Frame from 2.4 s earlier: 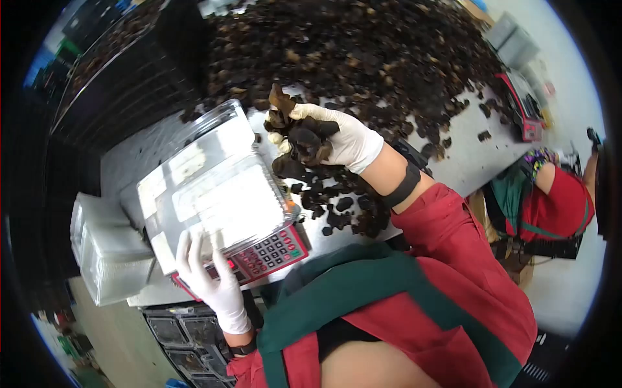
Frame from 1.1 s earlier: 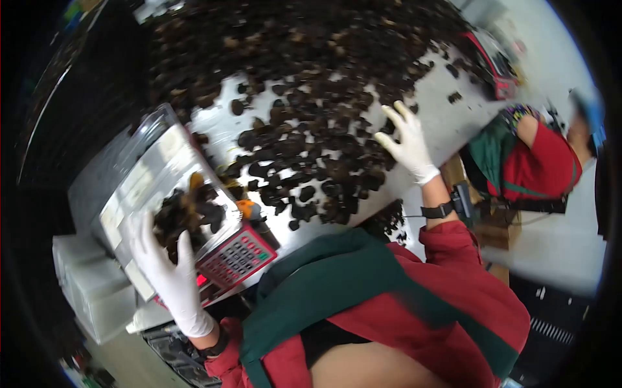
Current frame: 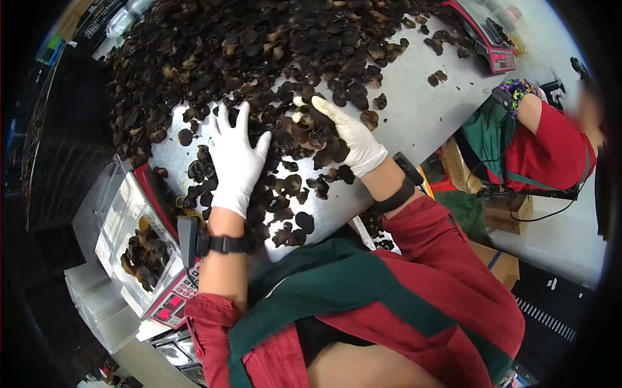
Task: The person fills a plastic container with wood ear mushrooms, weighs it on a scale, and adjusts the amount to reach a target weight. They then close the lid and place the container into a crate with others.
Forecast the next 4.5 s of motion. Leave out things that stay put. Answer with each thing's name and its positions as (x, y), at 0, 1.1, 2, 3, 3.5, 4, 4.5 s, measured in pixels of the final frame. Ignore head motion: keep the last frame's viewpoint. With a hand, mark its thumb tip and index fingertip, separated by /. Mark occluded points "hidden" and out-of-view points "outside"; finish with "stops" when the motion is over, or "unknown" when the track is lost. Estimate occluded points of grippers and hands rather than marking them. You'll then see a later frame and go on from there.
handful of wood ear mushrooms: (313, 134) (307, 149) (193, 177) (148, 247) stops
small handful of wood ear mushrooms: (259, 141) (266, 168) (126, 279) (138, 268) hidden hidden hidden
few dark wood ear mushrooms: hidden hidden hidden hidden (229, 170) (216, 180) (200, 147)
left hand: (258, 136)/(243, 107) (278, 161)/(272, 154) (114, 263)/(118, 244) (149, 271)/(119, 241) (141, 276)/(115, 255) (138, 291)/(114, 277) (135, 304)/(113, 292)
right hand: (318, 98)/(301, 102) (300, 123)/(284, 123) (146, 173)/(140, 177) (238, 134)/(235, 117) (238, 183)/(233, 178) (218, 182)/(214, 172) (190, 140)/(188, 152)

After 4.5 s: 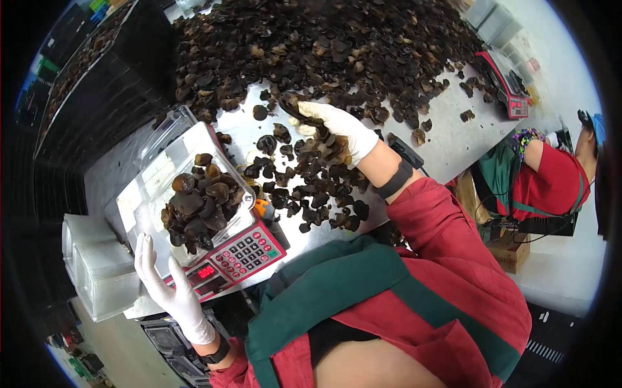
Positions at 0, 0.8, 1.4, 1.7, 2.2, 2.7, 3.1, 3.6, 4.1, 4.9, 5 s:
clear plastic clamshell container: (201, 199) (201, 199) (201, 199) (201, 199) (201, 199) (201, 199) (202, 202) (199, 199) (187, 209) (207, 199) (204, 198)
handful of wood ear mushrooms: (201, 206) (201, 206) (201, 206) (201, 206) (201, 206) (201, 206) (204, 209) (207, 207) (183, 220) stops
few dark wood ear mushrooms: (303, 114) (152, 169) (177, 154) hidden hidden hidden hidden hidden hidden hidden hidden
brown wood ear mushroom piece: hidden (215, 216) (217, 259) (312, 233) (431, 205) hidden hidden hidden hidden hidden hidden
dark wood ear mushroom piece: hidden hidden hidden hidden hidden hidden hidden (191, 201) (185, 185) (300, 191) (292, 197)
left hand: (168, 260)/(146, 238) (217, 227)/(205, 220) (225, 269)/(206, 267) (299, 244)/(295, 230) (246, 244)/(244, 226) (188, 218)/(178, 208) (157, 219)/(150, 206) (191, 211)/(185, 196) (182, 203)/(173, 189) (149, 177)/(132, 159) (141, 178)/(125, 158)
right hand: (297, 106)/(288, 116) (158, 175)/(156, 173) (184, 158)/(180, 157) (331, 222)/(298, 213) (435, 208)/(433, 204) (263, 199)/(247, 177) (204, 166)/(199, 148) (210, 171)/(205, 159) (178, 147)/(172, 180) (277, 173)/(276, 184) (270, 181)/(270, 197)

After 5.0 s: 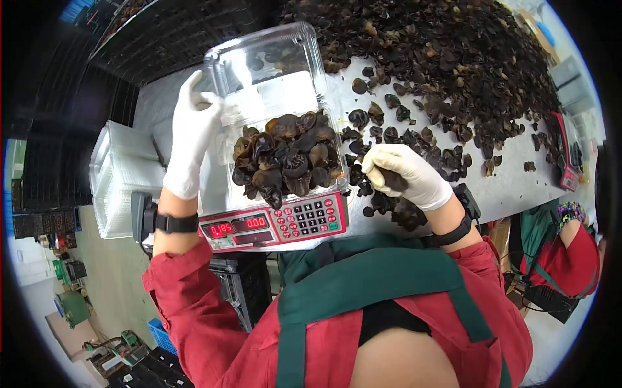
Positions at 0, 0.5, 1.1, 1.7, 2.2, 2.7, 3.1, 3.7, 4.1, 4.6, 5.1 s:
clear plastic clamshell container: (286, 147) (285, 154) (284, 158) (293, 193) (208, 332) (198, 353) hidden hidden hidden hidden hidden
handful of wood ear mushrooms: (287, 155) (287, 155) (284, 155) (284, 202) (204, 342) hidden hidden hidden hidden hidden hidden
handful of wood ear mushrooms: hidden hidden hidden hidden hidden hidden hidden (474, 204) (486, 179) (489, 176) (474, 198)
left hand: (222, 104)/(209, 78) (202, 148)/(203, 123) (246, 213)/(242, 199) (264, 254)/(243, 222) (188, 353)/(183, 340) (183, 337)/(170, 344) (106, 210)/(108, 207) (124, 215)/(119, 208) (111, 207)/(103, 210) (246, 210)/(245, 189) (412, 219)/(426, 205)
right hand: (376, 154)/(369, 170) (312, 220)/(289, 182) (344, 163)/(349, 176) (355, 196)/(360, 205) (285, 296)/(278, 294) (336, 228)/(332, 233) (420, 207)/(412, 210) (477, 184)/(464, 187) (481, 169)/(474, 167) (483, 177)/(483, 173) (476, 201)/(479, 190)

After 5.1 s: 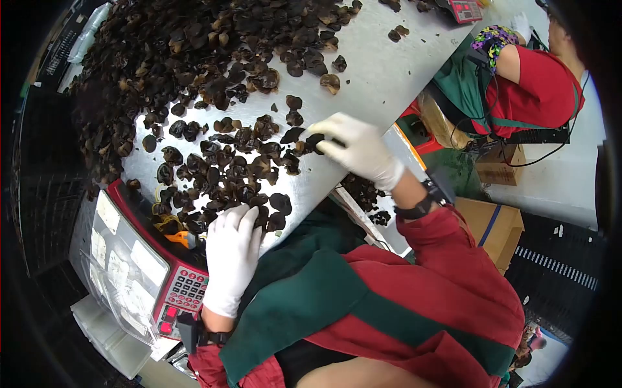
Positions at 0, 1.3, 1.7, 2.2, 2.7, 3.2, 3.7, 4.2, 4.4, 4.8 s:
handful of wood ear mushrooms: (321, 143) (355, 101) (332, 88) (337, 63) (325, 54) (202, 145) (110, 320) (123, 297) stops
handful of wood ear mushrooms: (251, 213) (219, 127) (250, 97) (243, 87) (227, 178) (150, 305) (112, 317) (130, 302) stops
thin wood ear mushroom piece: hidden hidden hidden hidden hidden hidden hidden (125, 320) (122, 336) (284, 247)
left hand: (255, 232)/(254, 211) (204, 121)/(214, 108) (256, 92)/(259, 74) (244, 84)/(243, 80) (216, 187)/(220, 172) (140, 317)/(134, 302) (114, 322)/(93, 321) (124, 319)/(120, 316) (128, 332)/(121, 329) (242, 287)/(226, 267)
right hand: (328, 142)/(319, 128) (344, 95)/(346, 91) (329, 87)/(333, 81) (334, 62)/(334, 55) (315, 50)/(311, 49) (184, 138)/(175, 146) (100, 320)/(100, 317) (127, 314)/(111, 305) (126, 306)/(101, 294) (285, 257)/(274, 248)

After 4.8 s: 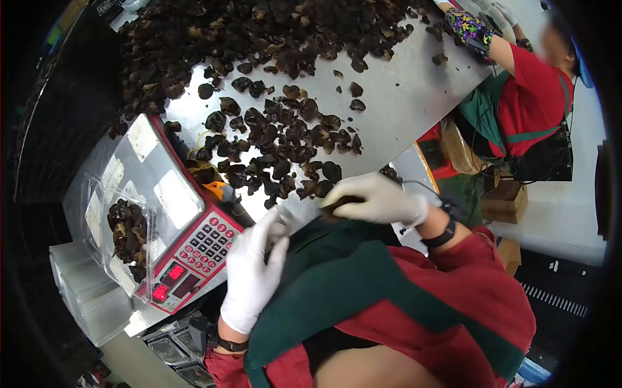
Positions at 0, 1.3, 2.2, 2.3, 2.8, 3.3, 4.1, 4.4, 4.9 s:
handful of wood ear mushrooms: hidden (259, 153) (213, 151) (220, 176) (243, 163) (270, 209) (321, 185) (251, 213) (127, 263)
handful of wood ear mushrooms: hidden (300, 127) (319, 146) (315, 148) (362, 125) (343, 171) (315, 155) (245, 139) (124, 251)
left hand: (285, 244)/(278, 213) (253, 162)/(255, 149) (198, 148)/(210, 130) (223, 145)/(229, 148) (246, 164)/(241, 158) (276, 207)/(271, 202) (324, 201)/(323, 194) (268, 227)/(271, 219) (127, 261)/(105, 243)
right hand: (340, 214)/(328, 205) (294, 130)/(290, 124) (322, 148)/(310, 138) (316, 146)/(310, 138) (345, 129)/(351, 130) (340, 171)/(339, 167) (320, 154)/(308, 149) (242, 147)/(226, 147) (116, 239)/(104, 243)

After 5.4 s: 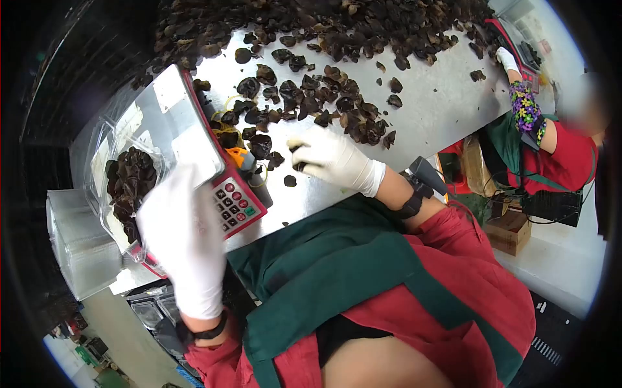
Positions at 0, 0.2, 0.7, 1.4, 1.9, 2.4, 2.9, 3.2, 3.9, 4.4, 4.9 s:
small handful of wood ear mushrooms: hidden hidden hidden (303, 159) (330, 168) (343, 144) (357, 120) (356, 119) (327, 153) (318, 141) (298, 90)
small handful of wood ear mushrooms: (299, 157) (350, 114) (360, 153) (350, 152) (359, 159) (380, 111) (413, 108) (424, 117) (349, 87) (359, 83) (337, 69)
left hand: (195, 193)/(189, 161) (260, 153)/(265, 133) (255, 137)/(260, 131) (306, 161)/(307, 146) (336, 164)/(342, 139) (340, 139)/(344, 133) (354, 123)/(360, 110) (351, 125)/(357, 116) (334, 157)/(329, 146) (319, 142)/(321, 129) (311, 85)/(308, 78)
right hand: (303, 171)/(299, 162) (339, 117)/(334, 109) (352, 155)/(346, 135) (354, 161)/(343, 143) (359, 164)/(352, 149) (375, 111)/(376, 102) (408, 107)/(404, 103) (418, 117)/(420, 116) (353, 89)/(349, 82) (354, 84)/(352, 78) (343, 72)/(334, 65)

